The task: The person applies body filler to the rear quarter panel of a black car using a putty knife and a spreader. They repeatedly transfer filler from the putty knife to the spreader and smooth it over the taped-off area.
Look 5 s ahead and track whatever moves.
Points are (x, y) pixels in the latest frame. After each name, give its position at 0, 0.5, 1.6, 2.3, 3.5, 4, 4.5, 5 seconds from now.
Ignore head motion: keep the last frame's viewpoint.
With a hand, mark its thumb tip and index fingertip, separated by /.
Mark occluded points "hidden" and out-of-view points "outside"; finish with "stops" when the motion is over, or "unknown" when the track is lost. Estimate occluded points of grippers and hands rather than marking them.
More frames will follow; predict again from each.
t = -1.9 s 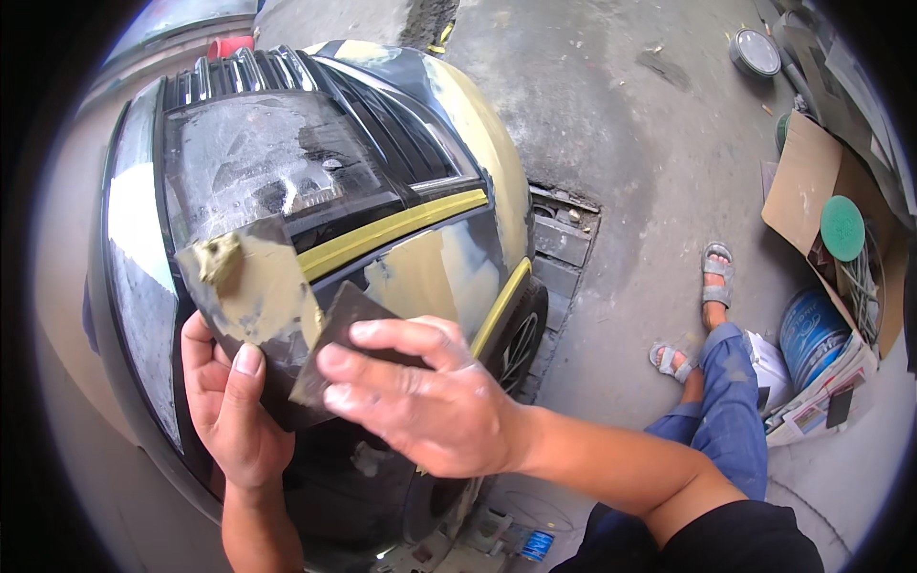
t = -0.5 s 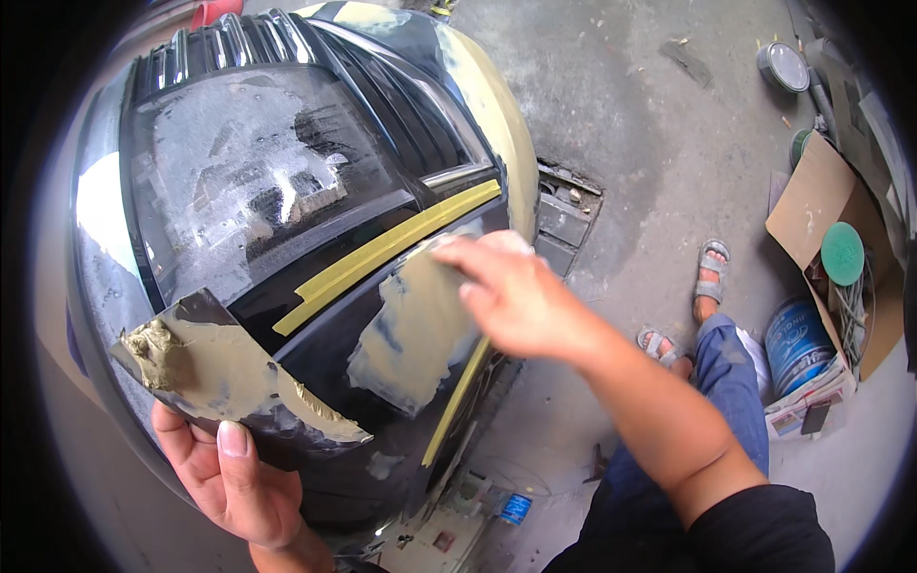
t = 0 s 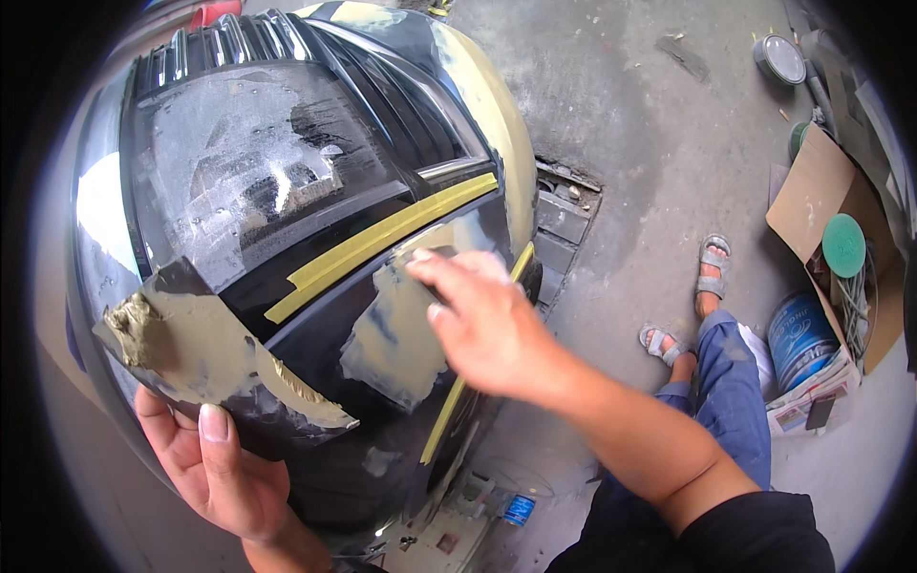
wide metal putty knife loaded with filler: (215, 361) (255, 338) (324, 338) (263, 326) (256, 324) (256, 323) (251, 328) (250, 330)
small dark rectangular spreader: (437, 284) (513, 278) (390, 325) (482, 231) (501, 264) (491, 254) (485, 242) (503, 285)
left hand: (202, 415)/(159, 346) (239, 387)/(194, 322) (316, 379)/(283, 323) (249, 386)/(201, 325) (244, 388)/(199, 325) (238, 389)/(189, 331) stops
right hand: (441, 311)/(421, 266) (507, 307)/(493, 255) (431, 393)/(382, 385) (496, 252)/(474, 222) (516, 286)/(497, 260) (508, 275)/(489, 250) (498, 264)/(482, 239) (520, 303)/(501, 279)

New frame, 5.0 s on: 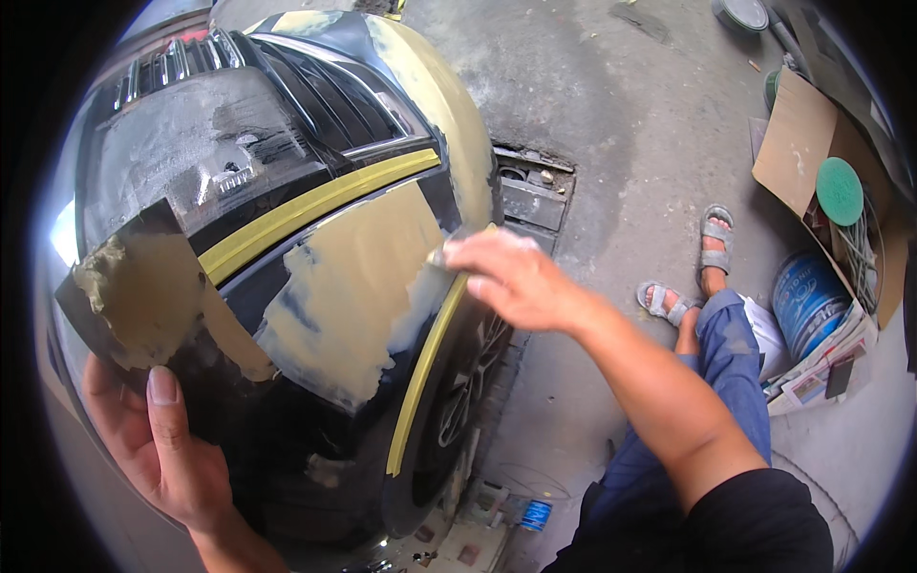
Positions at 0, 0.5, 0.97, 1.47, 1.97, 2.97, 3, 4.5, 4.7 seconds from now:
small dark rectangular spreader: (456, 265) (453, 250) (442, 221) (450, 195) (425, 306) (484, 219) (480, 216) hidden (510, 241)
right hand: (477, 283)/(453, 259) (469, 274)/(448, 247) (460, 243)/(440, 217) (445, 204)/(438, 189) (442, 318)/(427, 281) (465, 219)/(461, 207) (466, 207)/(466, 199) (458, 302)/(449, 280) (486, 218)/(479, 208)

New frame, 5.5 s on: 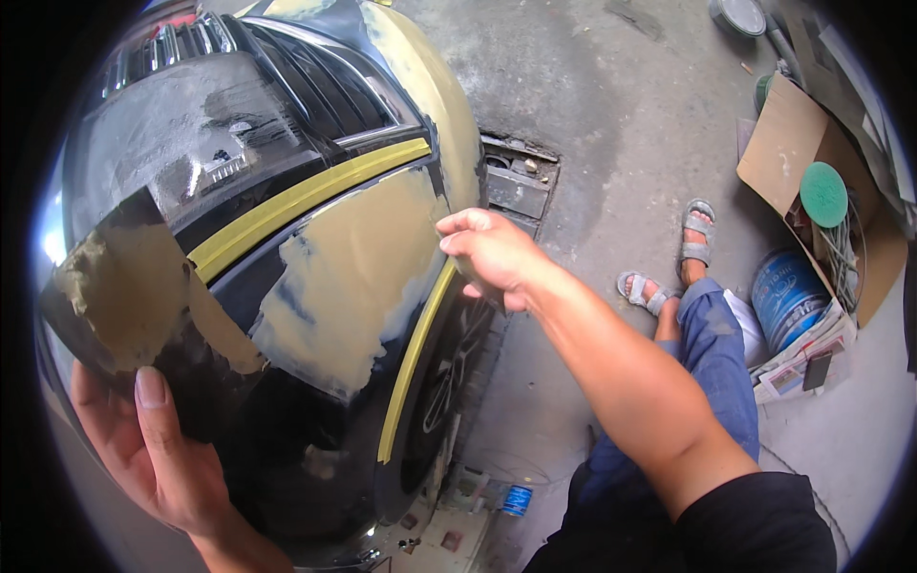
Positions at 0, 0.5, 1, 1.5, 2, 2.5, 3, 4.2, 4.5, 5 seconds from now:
wide metal putty knife loaded with filler: (150, 315) (153, 300) (165, 293) (172, 324) (161, 317) (157, 300) (155, 308) (158, 298) (160, 312) (162, 325)
small dark rectangular spreader: (473, 275) (402, 328) (388, 410) (301, 351) (452, 203) (385, 356) (485, 231) (371, 355) (387, 311) (414, 248)
left hand: (137, 381)/(101, 322) (136, 360)/(99, 297) (140, 342)/(112, 274) (135, 367)/(121, 289) (133, 378)/(109, 309) (124, 360)/(97, 291) (123, 367)/(100, 298) (130, 359)/(102, 288) (138, 374)/(106, 311) (148, 391)/(112, 324)
right hand: (442, 244)/(439, 233) (397, 344)/(398, 316) (391, 429)/(383, 394) (337, 425)/(302, 385) (451, 218)/(450, 196) (386, 395)/(374, 355) (468, 216)/(466, 201) (374, 392)/(365, 350) (450, 270)/(449, 242) (406, 265)/(406, 238)

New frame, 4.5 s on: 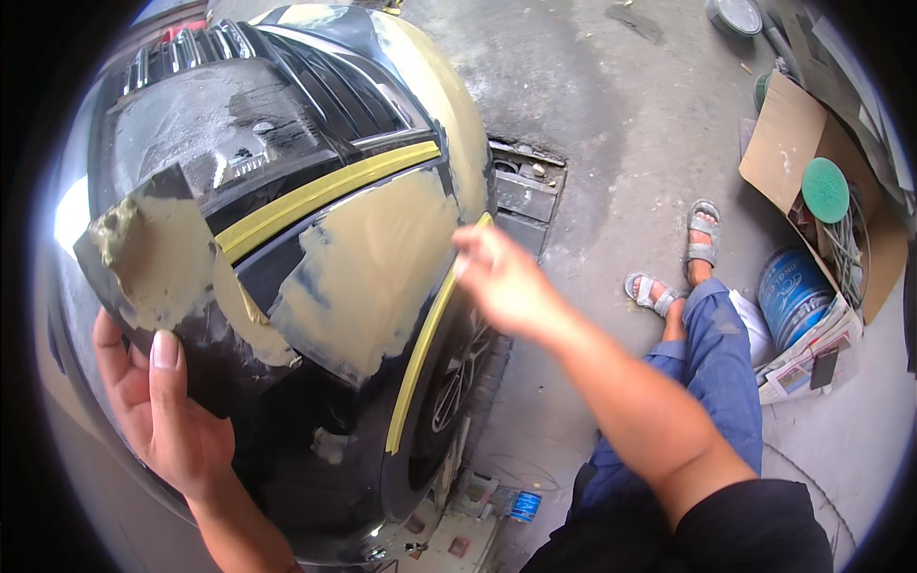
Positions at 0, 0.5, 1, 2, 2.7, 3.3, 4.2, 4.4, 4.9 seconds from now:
wide metal putty knife loaded with filler: (183, 289) (185, 302) (191, 322) (187, 323) (186, 324) (176, 277) (455, 429) (401, 439) (433, 427)
small dark rectangular spreader: (400, 301) (425, 243) (448, 178) (460, 178) (423, 219) (536, 240) (512, 403) (521, 392) (483, 299)
left hand: (158, 344)/(129, 287) (167, 361)/(135, 300) (173, 381)/(136, 316) (172, 380)/(131, 320) (165, 373)/(131, 320) (157, 338)/(128, 273) (460, 465)/(432, 425) (428, 462)/(384, 457) (458, 439)/(423, 436)
right hand: (460, 264)/(459, 238) (418, 257)/(419, 233) (452, 190)/(444, 175) (458, 192)/(451, 173) (429, 237)/(419, 206) (536, 262)/(519, 225) (598, 445)/(530, 457) (571, 413)/(513, 407) (528, 309)/(475, 303)

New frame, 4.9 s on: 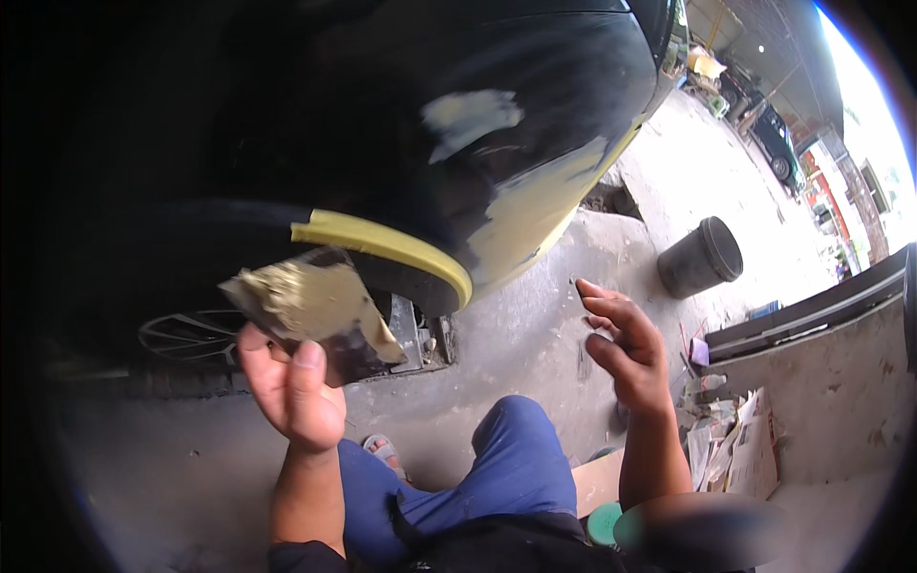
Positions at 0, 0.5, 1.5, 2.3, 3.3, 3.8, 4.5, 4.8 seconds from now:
wide metal putty knife loaded with filler: (315, 308) (283, 320) (298, 325) (308, 327) (408, 357) (390, 350) (374, 346) (375, 343)
small dark rectangular spreader: (592, 308) (532, 266) (523, 268) (516, 287) (504, 351) (518, 320) (523, 274) (515, 268)
left hand: (305, 358)/(276, 295) (267, 358)/(241, 316) (279, 361)/(255, 320) (282, 362)/(264, 324) (400, 381)/(375, 348) (394, 383)/(364, 356) (372, 374)/(345, 344) (374, 371)/(346, 342)
right hand: (587, 344)/(585, 303) (519, 301)/(499, 283) (506, 298)/(485, 277) (501, 308)/(484, 292) (509, 386)/(500, 364) (511, 351)/(498, 338) (502, 305)/(485, 289) (498, 297)/(479, 285)

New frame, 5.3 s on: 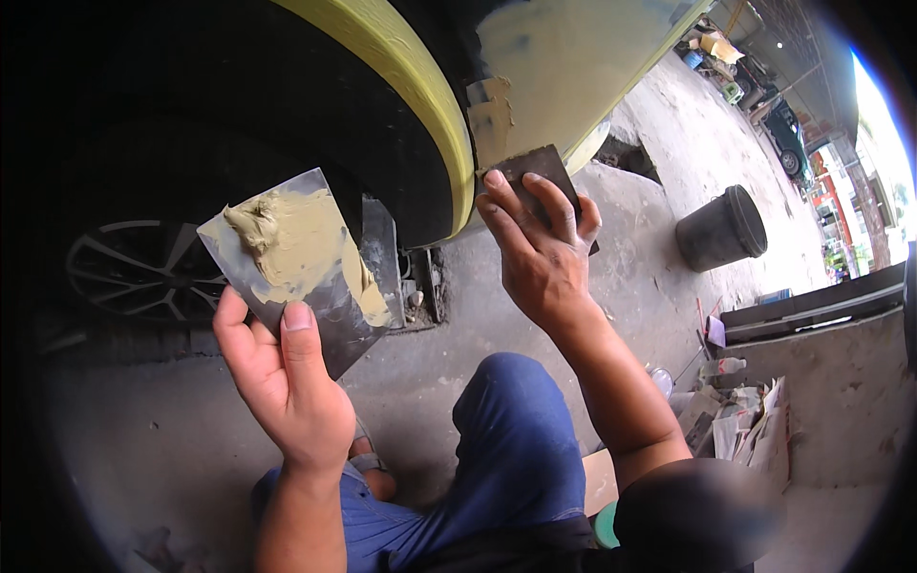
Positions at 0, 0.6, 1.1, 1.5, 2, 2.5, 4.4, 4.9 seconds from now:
wide metal putty knife loaded with filler: (301, 269) (309, 272) (309, 276) (310, 273) (314, 268) (311, 274) (341, 275) (328, 269)
small dark rectangular spreader: (536, 193) (532, 221) (526, 224) (524, 218) (523, 227) (529, 222) (526, 221) (568, 149)
left hand: (290, 309)/(253, 262) (297, 311)/(260, 262) (295, 314)/(261, 267) (295, 309)/(264, 263) (298, 306)/(267, 260) (297, 310)/(264, 263) (323, 302)/(299, 253) (306, 297)/(281, 244)
right hand: (511, 230)/(487, 209) (510, 252)/(492, 232) (510, 252)/(490, 233) (508, 247)/(494, 227) (504, 254)/(484, 236) (508, 250)/(492, 232) (530, 272)/(511, 228) (546, 206)/(513, 162)

